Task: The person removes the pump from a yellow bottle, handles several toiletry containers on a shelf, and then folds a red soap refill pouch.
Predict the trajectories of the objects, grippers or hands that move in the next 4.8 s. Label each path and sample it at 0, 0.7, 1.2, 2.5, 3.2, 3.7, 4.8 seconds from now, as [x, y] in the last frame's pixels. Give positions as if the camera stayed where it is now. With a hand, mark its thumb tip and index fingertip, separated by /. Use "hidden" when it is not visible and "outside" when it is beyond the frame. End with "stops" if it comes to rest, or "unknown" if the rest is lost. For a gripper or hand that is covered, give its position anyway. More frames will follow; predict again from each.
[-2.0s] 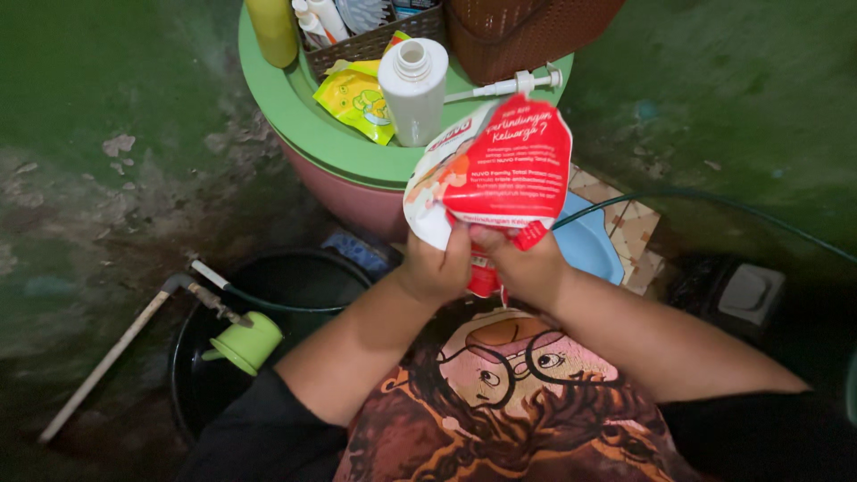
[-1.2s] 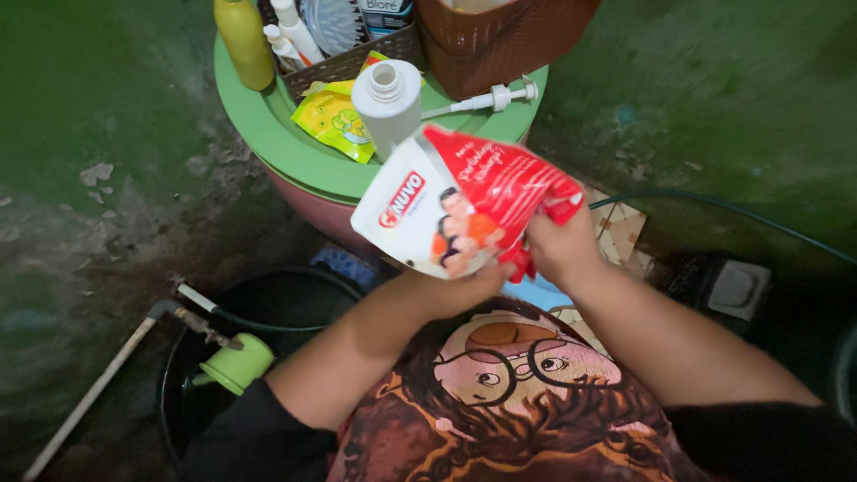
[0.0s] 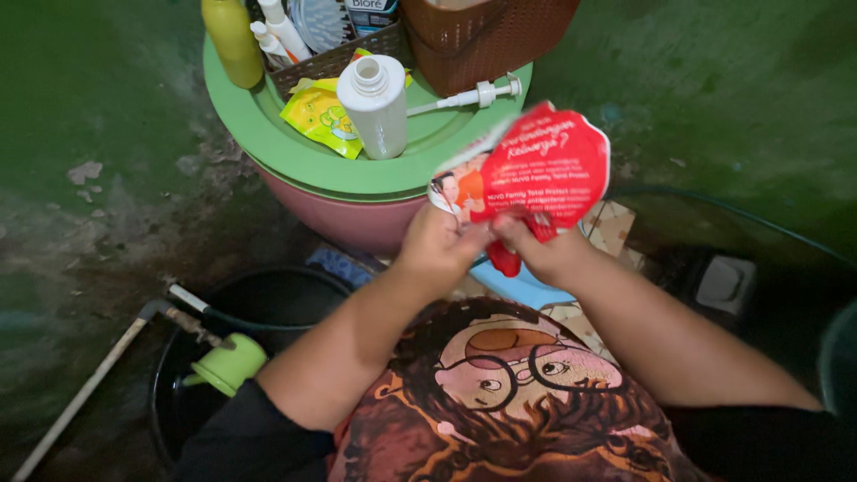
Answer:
red and white soap refill pouch: [522, 181] [528, 140] [517, 169] [603, 202] [583, 185] [580, 165] [601, 165]
left hand: [495, 227]/[506, 188] [494, 232]/[498, 195] [474, 207]/[478, 184] [594, 211]/[544, 124] [600, 200]/[604, 172] [601, 195]/[564, 127] [626, 218]/[624, 133]
right hand: [504, 223]/[495, 224] [509, 208]/[502, 196] [491, 237]/[476, 204] [649, 223]/[590, 220] [603, 197]/[607, 190] [607, 229]/[593, 209] [635, 201]/[601, 203]

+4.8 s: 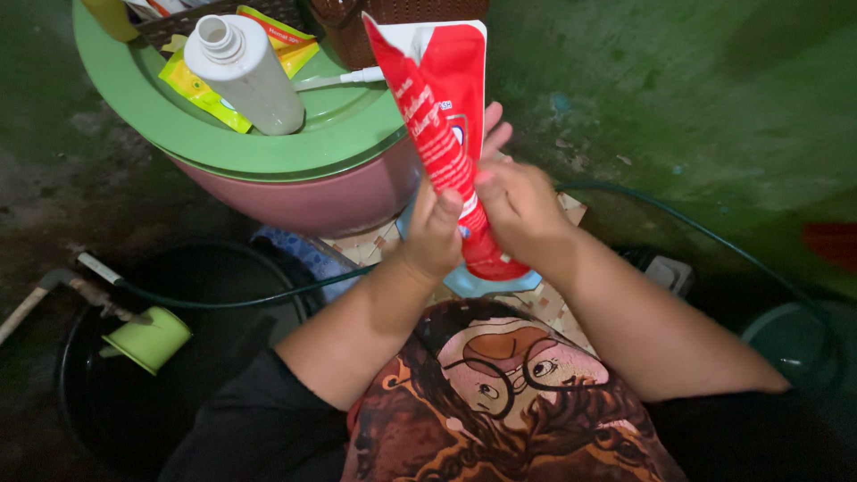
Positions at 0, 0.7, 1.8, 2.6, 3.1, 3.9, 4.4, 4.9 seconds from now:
red and white soap refill pouch: [449, 141] [435, 146] [450, 183] [428, 183] [419, 188] [430, 207] [424, 220] [361, 199]
left hand: [445, 193]/[476, 110] [449, 145]/[359, 76] [458, 152]/[463, 126] [405, 166]/[425, 143] [428, 151]/[344, 69] [443, 171]/[431, 159] [428, 199]/[437, 170] [306, 102]/[347, 102]
right hand: [479, 180]/[464, 183] [451, 220]/[475, 151] [466, 173]/[475, 164] [456, 219]/[435, 172] [440, 249]/[431, 207] [475, 233]/[413, 224] [441, 238]/[417, 233] [360, 194]/[334, 174]

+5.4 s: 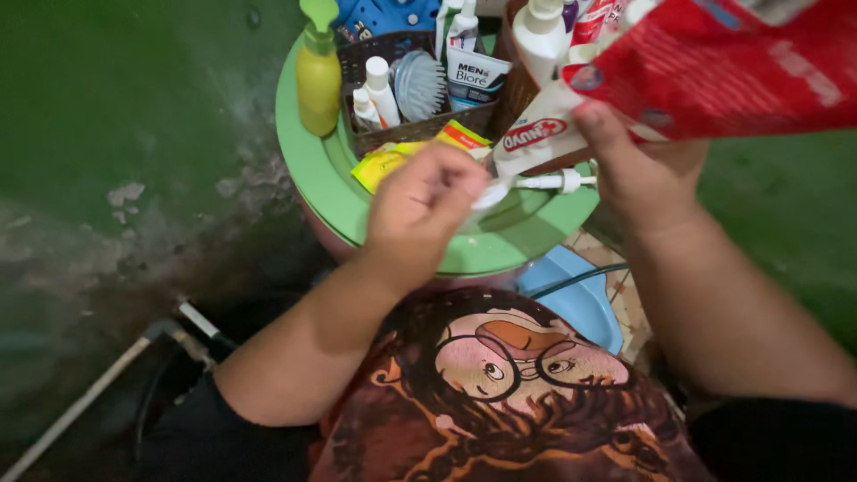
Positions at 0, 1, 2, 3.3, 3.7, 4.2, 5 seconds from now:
red and white soap refill pouch: [683, 74] [563, 48] [462, 48] [566, 22] [555, 33] [583, 49] [567, 92]
left hand: [487, 180]/[487, 176] [485, 181]/[507, 158] [493, 170]/[512, 132] [485, 129]/[506, 61] [495, 126]/[512, 83] [509, 134]/[538, 93] [513, 148]/[530, 107]
right hand: [588, 109]/[617, 73] [500, 110]/[476, 25] [433, 103]/[471, 42] [538, 41]/outside [502, 89]/[503, 24] [618, 52]/outside [623, 121]/outside

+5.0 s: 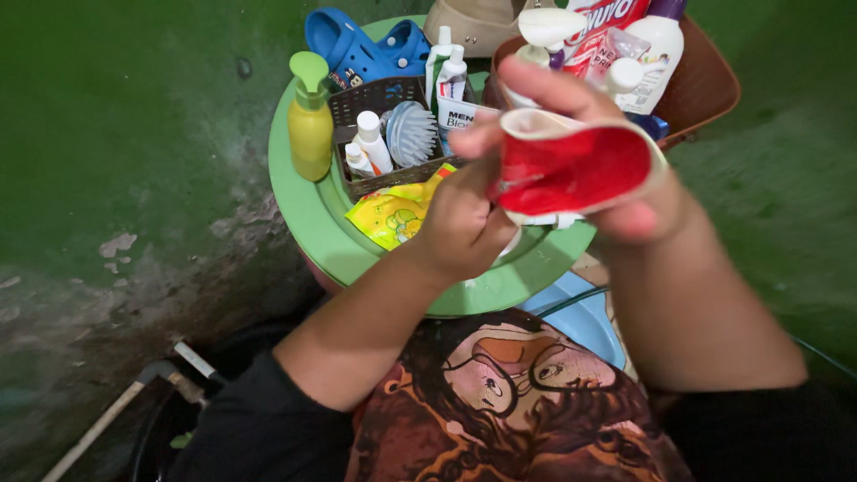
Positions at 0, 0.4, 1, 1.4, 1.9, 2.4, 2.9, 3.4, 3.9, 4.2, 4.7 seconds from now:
red and white soap refill pouch: [573, 163] [554, 136] [566, 187] [552, 207] [540, 178] [539, 186] [548, 173] [548, 165] [512, 150] [543, 170] [550, 154]
left hand: [519, 203]/[535, 165] [521, 203]/[526, 156] [513, 188]/[507, 166] [566, 218]/[599, 158] [541, 177]/[541, 164] [551, 162]/[541, 168] [570, 130]/[558, 154] [567, 118]/[556, 144] [517, 80]/[521, 110] [546, 213]/[585, 118] [549, 146]/[557, 145]
right hand: [634, 215]/[505, 83] [547, 144]/[532, 114] [522, 195]/[538, 145] [507, 194]/[508, 164] [490, 182]/[485, 150] [473, 218]/[461, 176] [470, 200]/[465, 160] [481, 208]/[472, 170] [475, 212]/[467, 186] [479, 205]/[472, 170] [479, 208]/[465, 170]

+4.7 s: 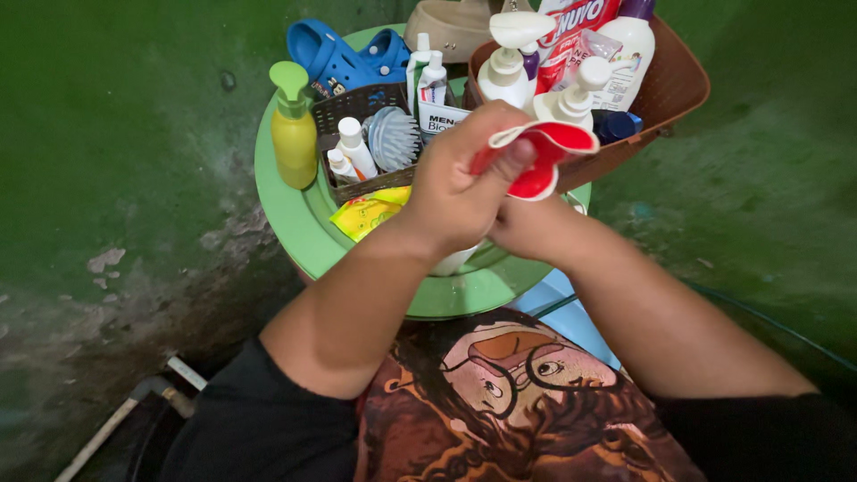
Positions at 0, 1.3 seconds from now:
red and white soap refill pouch: [536, 155] [511, 88]
left hand: [530, 148]/[540, 146] [492, 73]/[521, 61]
right hand: [470, 211]/[454, 175] [455, 213]/[444, 197]

